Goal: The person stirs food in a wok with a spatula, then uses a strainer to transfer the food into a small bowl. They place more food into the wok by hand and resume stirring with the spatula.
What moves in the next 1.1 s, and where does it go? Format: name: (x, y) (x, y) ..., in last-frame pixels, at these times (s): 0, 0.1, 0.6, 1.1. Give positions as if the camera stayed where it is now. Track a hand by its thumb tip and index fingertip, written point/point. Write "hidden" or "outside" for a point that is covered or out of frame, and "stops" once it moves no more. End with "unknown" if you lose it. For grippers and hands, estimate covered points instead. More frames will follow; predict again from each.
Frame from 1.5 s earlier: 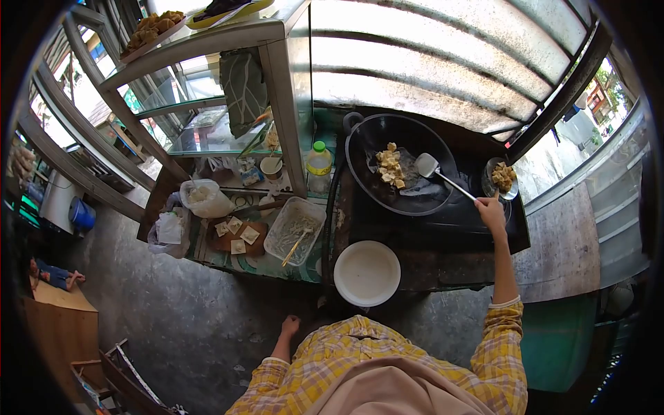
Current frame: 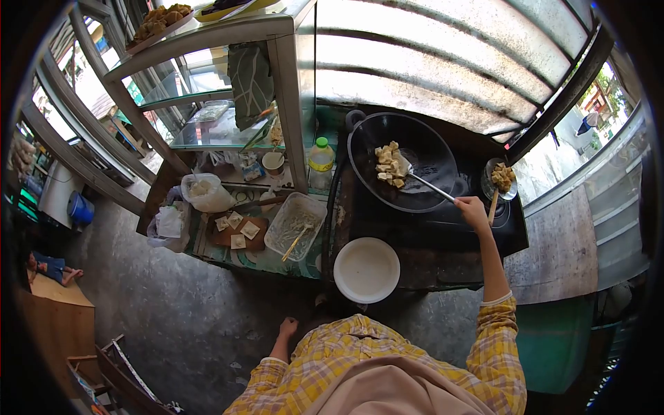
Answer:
metal spatula: (426, 184) (429, 179) (423, 177) (428, 165)
right hand: (458, 202)/(458, 201) (461, 197)/(461, 196) (455, 191)/(455, 193) (462, 184)/(462, 184)

